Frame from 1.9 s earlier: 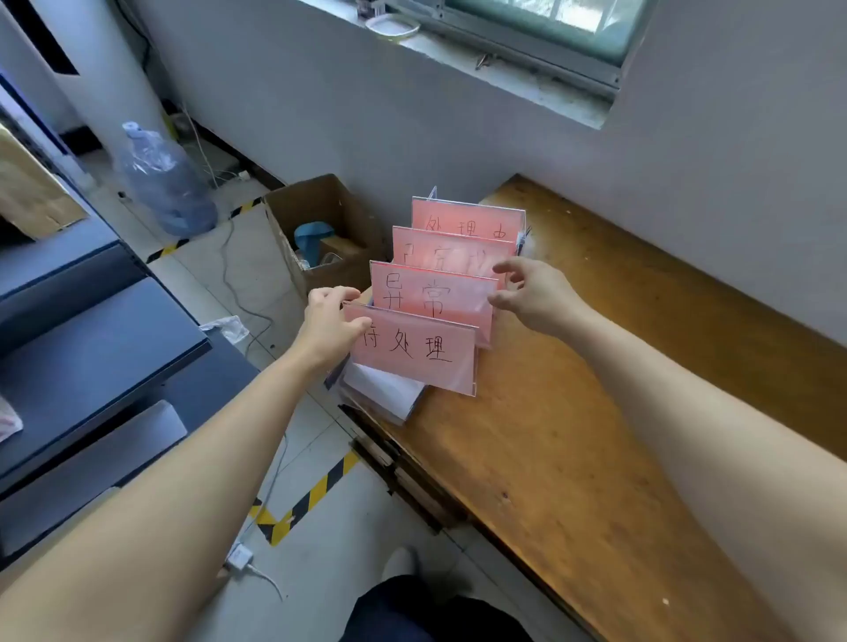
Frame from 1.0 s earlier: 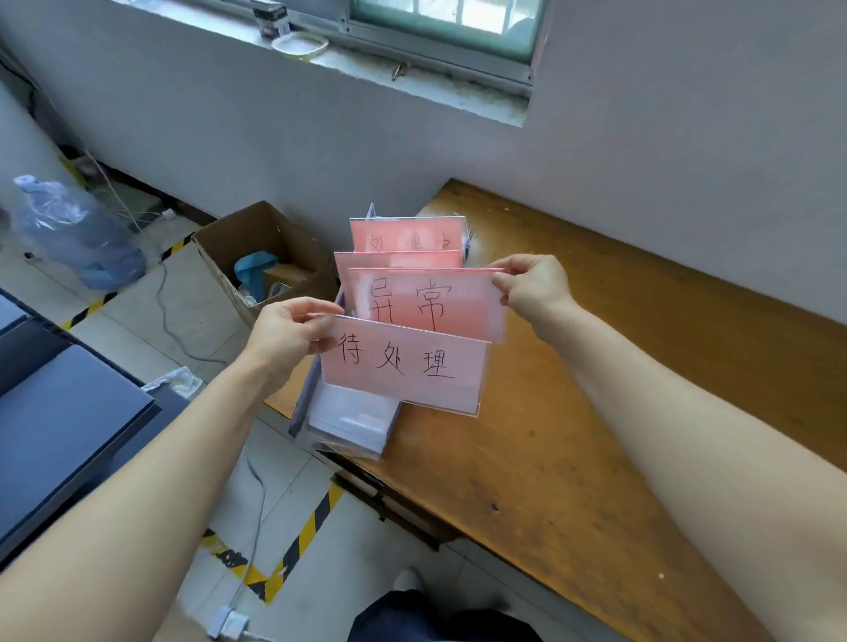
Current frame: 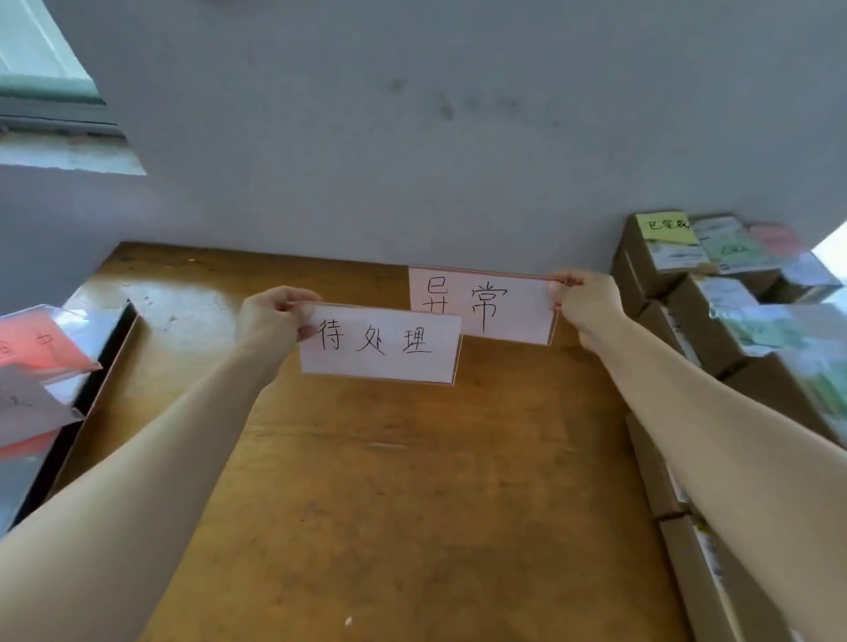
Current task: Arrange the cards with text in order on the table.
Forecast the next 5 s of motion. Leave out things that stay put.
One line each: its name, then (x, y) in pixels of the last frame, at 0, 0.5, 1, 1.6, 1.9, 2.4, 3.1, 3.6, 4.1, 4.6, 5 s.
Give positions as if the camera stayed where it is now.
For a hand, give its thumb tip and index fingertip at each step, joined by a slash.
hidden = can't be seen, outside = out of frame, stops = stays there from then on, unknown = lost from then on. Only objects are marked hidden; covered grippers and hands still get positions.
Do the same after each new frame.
pink card reading 待处理: (380, 343) (402, 292) (415, 283) (422, 277) (419, 280) (400, 278) stops
pink card reading 异常: (483, 304) (526, 295) (524, 302) (529, 301) (530, 299) (496, 292) stops
pink card reading 已完成: (29, 408) (29, 408) (29, 408) (29, 408) (29, 408) (29, 408) (29, 408) (29, 408) outside (36, 415) (16, 397)
pink card reading 处理中: (37, 344) (37, 344) (37, 344) (37, 344) (37, 344) (37, 344) (37, 344) (37, 344) (37, 344) (30, 355) (50, 328)
left hand: (307, 308)/(317, 299) (340, 264)/(354, 259) (361, 258)/(370, 256) (369, 255)/(382, 250) (369, 258)/(378, 247) (391, 210)/(392, 184) outside outside outside outside outside
right hand: (557, 289)/(546, 277) (592, 289)/(581, 274) (585, 291)/(573, 278) (589, 283)/(582, 275) (594, 277)/(603, 271) (499, 220)/(499, 190) outside outside outside (22, 312)/(32, 304) (65, 275)/(55, 277)

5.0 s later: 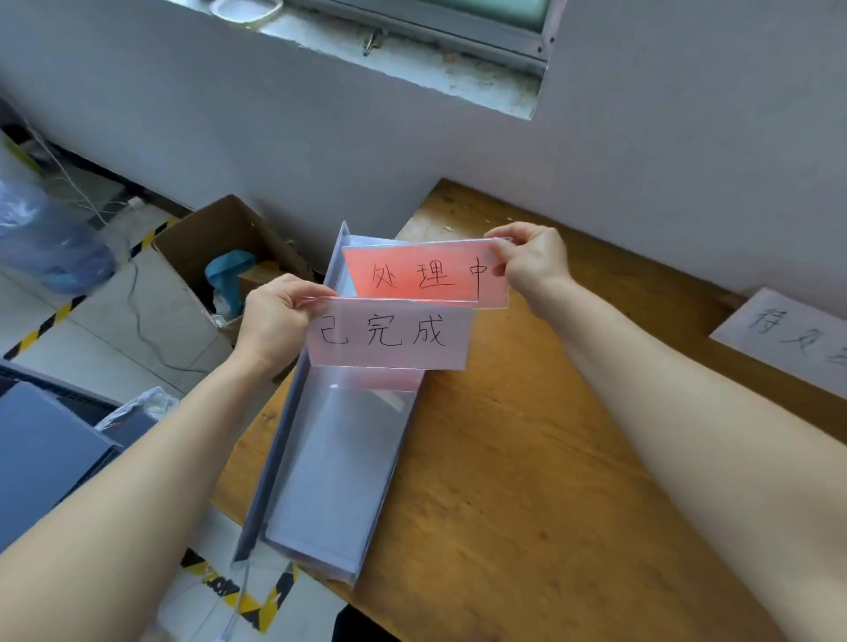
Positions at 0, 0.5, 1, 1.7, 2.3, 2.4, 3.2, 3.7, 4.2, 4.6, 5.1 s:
pink card reading 待处理: (791, 339) (791, 339) (791, 339) (791, 339) (791, 339) (791, 339) (791, 339) (791, 339) (777, 334) (796, 340) (815, 344)
pink card reading 已完成: (390, 334) (502, 255) (502, 226) (497, 232) (501, 230) (501, 230) (504, 223) stops
pink card reading 处理中: (427, 274) (654, 253) (640, 270) (626, 279) (623, 275) (623, 275) (625, 266) (641, 268) (642, 273) (636, 278) (636, 278)
left hand: (322, 295)/(332, 288) (460, 198)/(477, 196) (472, 170)/(490, 167) (468, 181)/(477, 170) (511, 200)/(524, 185) (510, 199)/(524, 187) (513, 194)/(526, 175) (634, 245)/(655, 220) (625, 245)/(660, 241) (697, 260)/(719, 245) (788, 314)/(815, 299)
right hand: (493, 238)/(484, 238) (772, 243)/(755, 228) (733, 261)/(723, 249) (704, 261)/(709, 255) (668, 260)/(649, 252) (667, 259)/(649, 248) (662, 247)/(658, 232) (803, 295)/(805, 277) (795, 307)/(773, 296) (845, 306)/(834, 295) outside

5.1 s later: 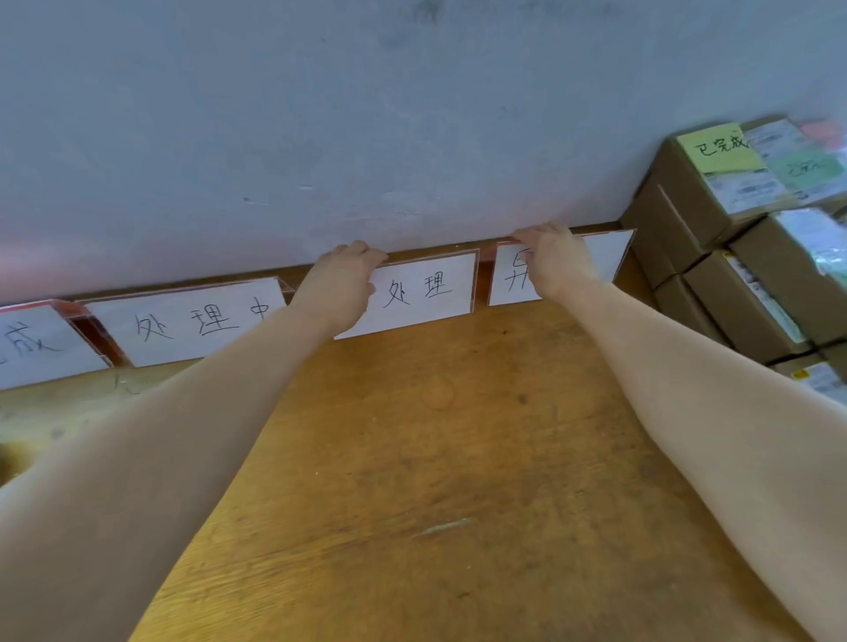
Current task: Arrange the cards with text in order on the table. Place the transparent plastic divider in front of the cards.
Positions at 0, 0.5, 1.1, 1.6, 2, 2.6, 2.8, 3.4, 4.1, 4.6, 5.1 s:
pink card reading 异常: (529, 270) (534, 276) (552, 261) stops
left hand: (365, 277)/(381, 245) (359, 274)/(388, 248) (226, 243)/(249, 189) unknown
right hand: (537, 255)/(518, 226) (544, 251)/(529, 234) (378, 222)/(368, 182) outside outside outside outside outside outside outside (836, 628)/(837, 583)

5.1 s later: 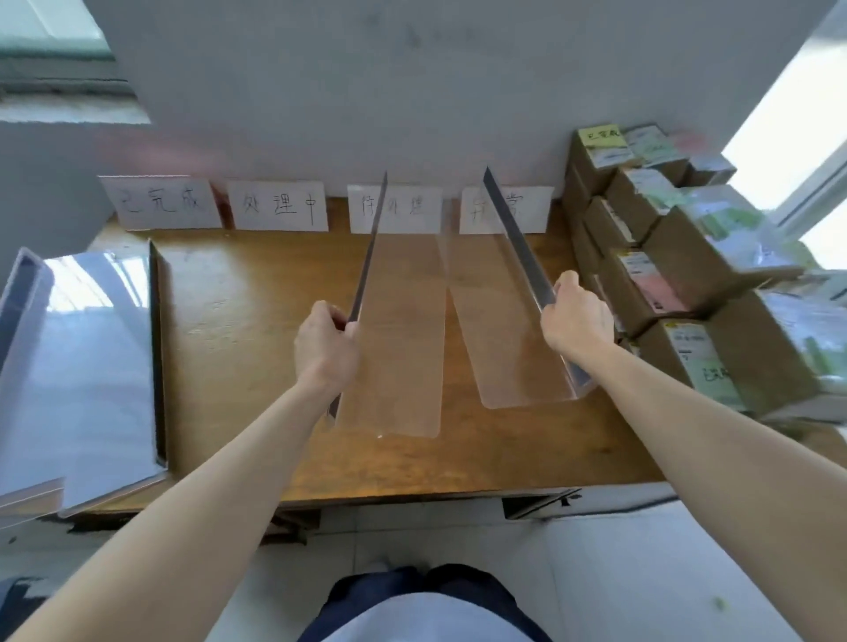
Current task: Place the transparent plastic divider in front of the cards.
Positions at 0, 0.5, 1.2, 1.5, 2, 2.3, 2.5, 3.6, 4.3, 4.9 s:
transparent plastic divider: (394, 324) (450, 340) (474, 345) (480, 343) (481, 341) (480, 343) (497, 299) stops
transparent plastic divider: (506, 311) (546, 334) (553, 338) (557, 336) (563, 336) (565, 336) (553, 318) stops
transparent plastic divider: hidden hidden hidden hidden hidden hidden hidden hidden (63, 380) (85, 379)
left hand: (349, 322)/(344, 322) (415, 341)/(410, 341) (457, 344)/(452, 342) (466, 343)/(461, 339) (471, 339)/(470, 335) (470, 344)/(470, 341) (479, 310)/(470, 299) outside outside outside
right hand: (552, 302)/(560, 287) (597, 345)/(608, 321) (609, 334)/(600, 328) (611, 327)/(600, 325) (597, 290)/(590, 290) (597, 276)/(588, 277) (583, 249)/(580, 241) outside (73, 358)/(93, 337) (138, 374)/(129, 374)

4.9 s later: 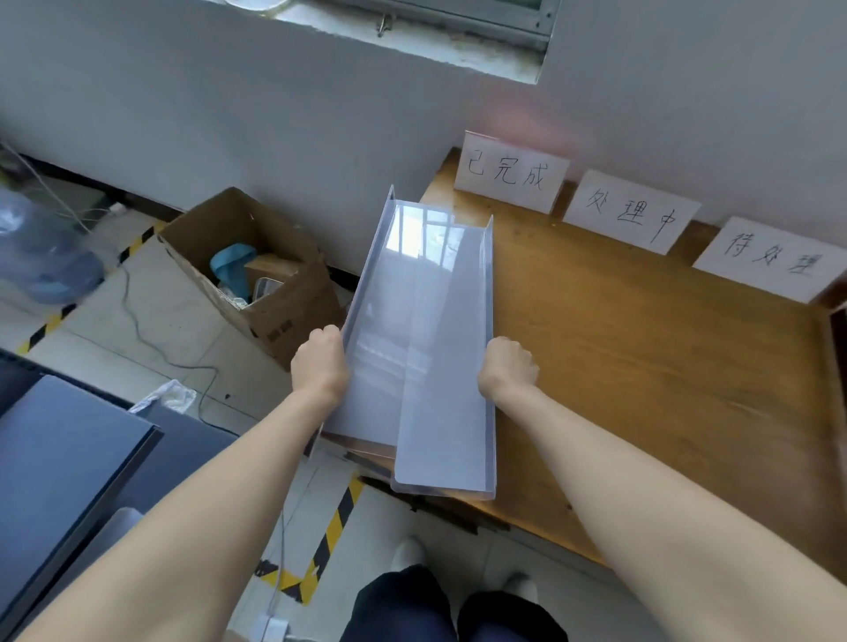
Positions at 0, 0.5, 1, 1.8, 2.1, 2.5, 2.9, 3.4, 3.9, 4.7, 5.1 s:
transparent plastic divider: (377, 324) (375, 325) (364, 327) (587, 338) (677, 386) (711, 412) (715, 413) (716, 409) (719, 413) stops
transparent plastic divider: (453, 355) (457, 360) (494, 338) (727, 398) (810, 447) (816, 456) (803, 453) stops
left hand: (337, 356)/(334, 349) (323, 352)/(335, 355) (306, 321)/(308, 330) (530, 307)/(530, 315) (630, 370)/(624, 371) (660, 414)/(651, 415) (667, 426)/(659, 432) (675, 404)/(663, 389) (677, 409)/(670, 396) stops
right hand: (506, 372)/(493, 367) (514, 364)/(496, 364) (543, 335)/(535, 338) (813, 393)/(810, 396) outside outside outside outside outside outside outside

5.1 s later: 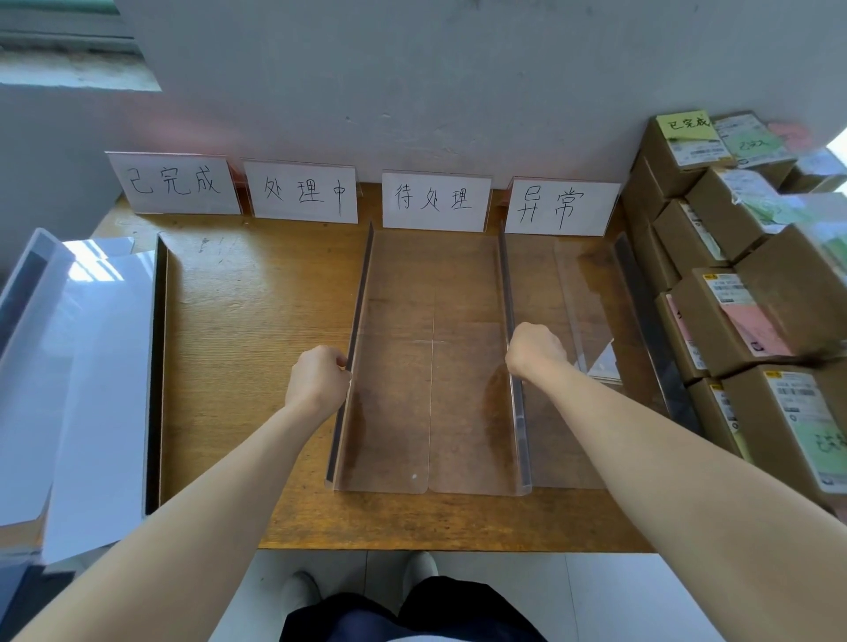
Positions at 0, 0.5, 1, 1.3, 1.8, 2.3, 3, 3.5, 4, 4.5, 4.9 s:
transparent plastic divider: (392, 357) (391, 340) stops
transparent plastic divider: (474, 361) (464, 343) stops
transparent plastic divider: (32, 380) (32, 380) (32, 380) (32, 380) (32, 380) (18, 392) (19, 385) (9, 388) (137, 370) (207, 357) (230, 348)
whitish plastic divider: (106, 397) (106, 397) (106, 397) (106, 397) (106, 397) (92, 400) (81, 400) (119, 374) (256, 359) (294, 349) (305, 348)
left hand: (339, 369)/(339, 357) (344, 288)/(336, 266) outside unknown
right hand: (524, 360)/(518, 358) (452, 273)/(466, 263) outside unknown

